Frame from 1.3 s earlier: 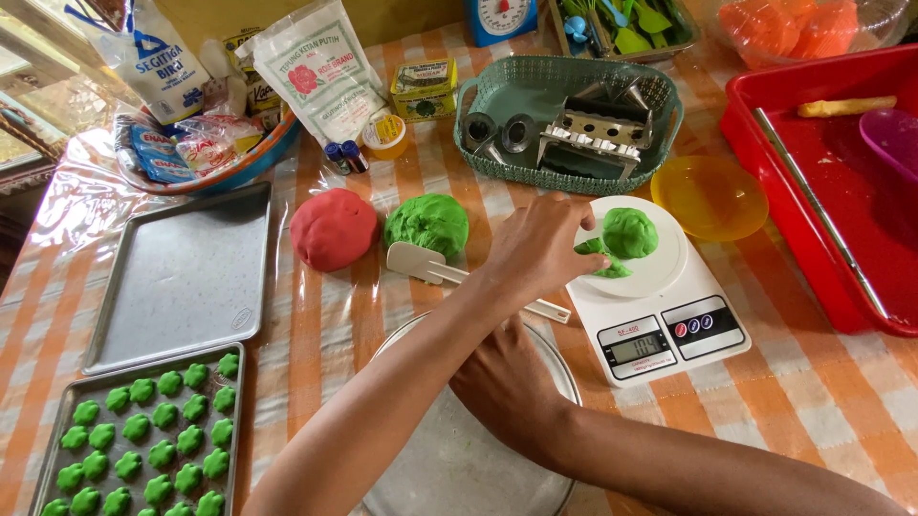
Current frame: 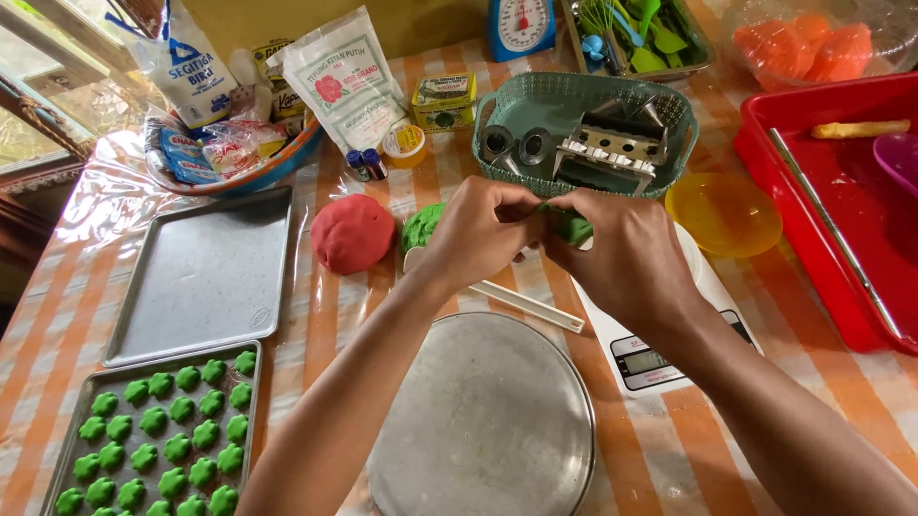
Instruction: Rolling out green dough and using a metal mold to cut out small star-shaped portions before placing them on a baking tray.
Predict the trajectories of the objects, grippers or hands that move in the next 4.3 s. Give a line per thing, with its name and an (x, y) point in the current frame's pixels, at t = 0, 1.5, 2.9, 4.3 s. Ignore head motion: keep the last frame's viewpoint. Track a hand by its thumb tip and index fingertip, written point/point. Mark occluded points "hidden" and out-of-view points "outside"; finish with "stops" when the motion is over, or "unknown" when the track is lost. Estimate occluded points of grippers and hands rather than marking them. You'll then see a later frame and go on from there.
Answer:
small green dough ball: (639, 248) (639, 248) (639, 248) (620, 265)
white plastic spatula: (491, 291) (491, 291) (522, 240) (390, 242)
left hand: (555, 220)/(552, 229) (459, 221)/(430, 247) (478, 234)/(477, 252) (508, 399)/(487, 302)
right hand: (539, 234)/(544, 208) (569, 245)/(572, 226) (573, 289)/(551, 264) (620, 274)/(622, 256)

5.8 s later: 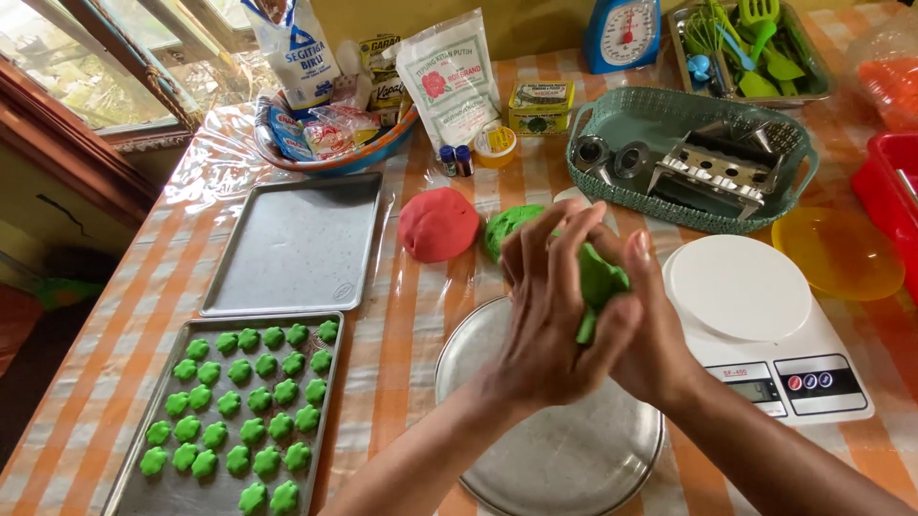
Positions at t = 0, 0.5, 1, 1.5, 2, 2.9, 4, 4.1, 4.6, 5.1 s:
small green dough ball: (597, 284) (612, 288) (550, 299) (591, 296) (542, 282) (579, 322) (607, 303) (585, 301) (538, 271) (643, 296)
left hand: (628, 297)/(598, 210) (571, 247)/(549, 194) (536, 227)/(566, 285) (631, 350)/(587, 213) (581, 273)/(544, 206) (572, 254)/(547, 201) (657, 318)/(608, 221) (630, 292)/(581, 223) (517, 219)/(553, 233) (709, 393)/(638, 234)
right hand: (639, 235)/(539, 224) (608, 241)/(583, 268) (617, 243)/(611, 186) (583, 260)/(598, 305) (536, 309)/(531, 247) (569, 263)/(563, 315) (616, 255)/(541, 257) (589, 257)/(589, 309) (556, 298)/(536, 260) (657, 206)/(554, 221)

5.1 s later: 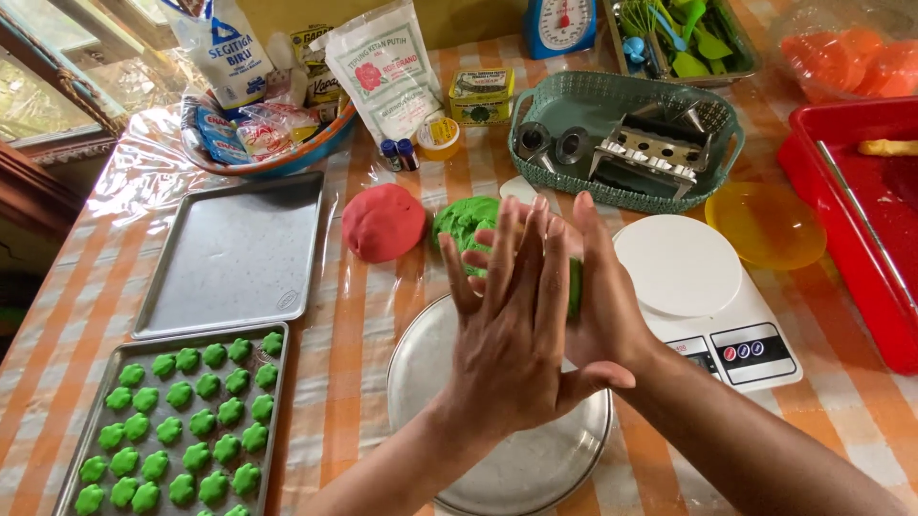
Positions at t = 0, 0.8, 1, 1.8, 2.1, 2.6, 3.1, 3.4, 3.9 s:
small green dough ball: (571, 290) (455, 246) (463, 245) (455, 284) (468, 320) (515, 311) (464, 360) (514, 326) (493, 362)
left hand: (631, 386)/(562, 227) (380, 208)/(446, 200) (380, 210)/(452, 200) (418, 212)/(493, 250) (414, 276)/(450, 219) (490, 300)/(502, 240) (393, 244)/(417, 205) (480, 288)/(518, 255) (460, 285)/(515, 350)
right hand: (582, 197)/(487, 217) (696, 184)/(715, 202) (699, 185)/(722, 212) (526, 269)/(517, 233) (471, 345)/(464, 264) (525, 275)/(522, 188) (461, 369)/(437, 338) (528, 305)/(504, 245) (535, 263)/(488, 246)

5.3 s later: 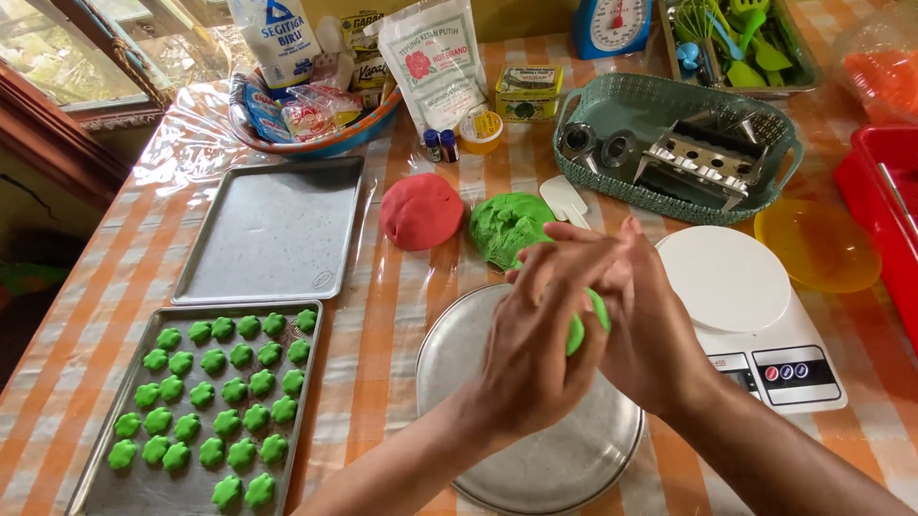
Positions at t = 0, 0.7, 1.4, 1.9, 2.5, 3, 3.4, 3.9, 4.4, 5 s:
small green dough ball: (582, 320) (622, 327) (523, 301) (570, 294) (598, 322) (597, 346) (541, 364) (552, 388) (561, 381) (537, 364)
left hand: (592, 306)/(617, 243) (629, 333)/(607, 223) (520, 239)/(551, 289) (554, 283)/(551, 209) (576, 314)/(583, 251) (590, 325)/(581, 228) (501, 271)/(532, 200) (522, 290)/(549, 212) (538, 320)/(570, 262) (502, 278)/(519, 215)
right hand: (630, 222)/(537, 233) (593, 229)/(598, 332) (624, 242)/(594, 235) (589, 277)/(574, 221) (633, 275)/(595, 181) (625, 312)/(572, 213) (558, 445)/(543, 308) (573, 486)/(541, 321) (571, 458)/(538, 292) (550, 436)/(528, 298)

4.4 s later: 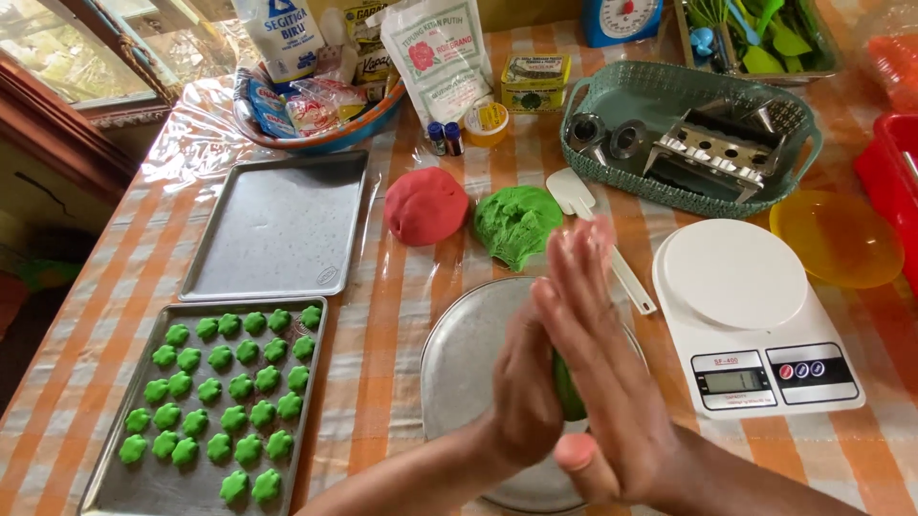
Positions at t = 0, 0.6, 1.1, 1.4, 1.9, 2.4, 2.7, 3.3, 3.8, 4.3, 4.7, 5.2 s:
small green dough ball: (568, 384) (544, 366) (547, 354) (604, 352) (597, 341) (590, 361) (589, 360) (579, 388) (549, 359) (537, 361) (541, 356) (533, 349)
left hand: (544, 320)/(578, 260) (507, 276)/(526, 211) (523, 300)/(542, 219) (573, 324)/(611, 241) (563, 305)/(571, 233) (547, 334)/(555, 254) (572, 336)/(568, 239) (551, 313)/(585, 231) (520, 264)/(550, 210) (502, 289)/(528, 218) (498, 270)/(534, 211) (485, 279)/(523, 213)
right hand: (579, 467)/(544, 292) (557, 441)/(534, 297) (572, 421)/(542, 275) (629, 343)/(581, 208) (622, 393)/(603, 230) (619, 406)/(587, 232) (581, 404)/(559, 257) (608, 405)/(583, 240) (567, 452)/(545, 283) (561, 441)/(522, 288) (557, 430)/(545, 285) (557, 441)/(542, 276)

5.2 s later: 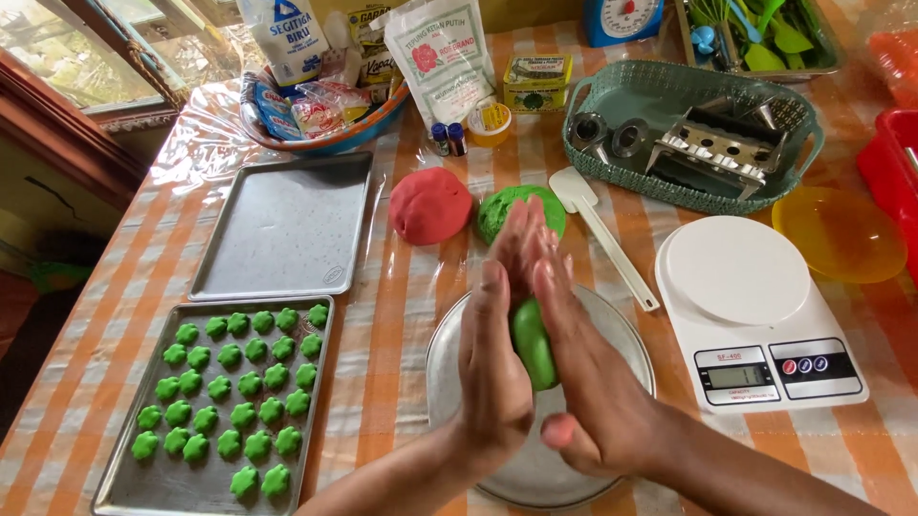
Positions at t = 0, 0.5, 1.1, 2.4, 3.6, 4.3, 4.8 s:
small green dough ball: (534, 344) (573, 352) (545, 343) (613, 317) (573, 318) (545, 277) (515, 267)
left hand: (486, 276)/(524, 212) (549, 307)/(557, 215) (484, 305)/(503, 209) (631, 314)/(644, 244) (620, 335)/(629, 281) (589, 318)/(596, 233) (519, 222)/(563, 231)
right hand: (557, 432)/(542, 273) (603, 374)/(561, 233) (579, 382)/(535, 250) (611, 217)/(562, 240) (578, 275)/(517, 272) (644, 204)/(541, 221) (619, 217)/(580, 215)

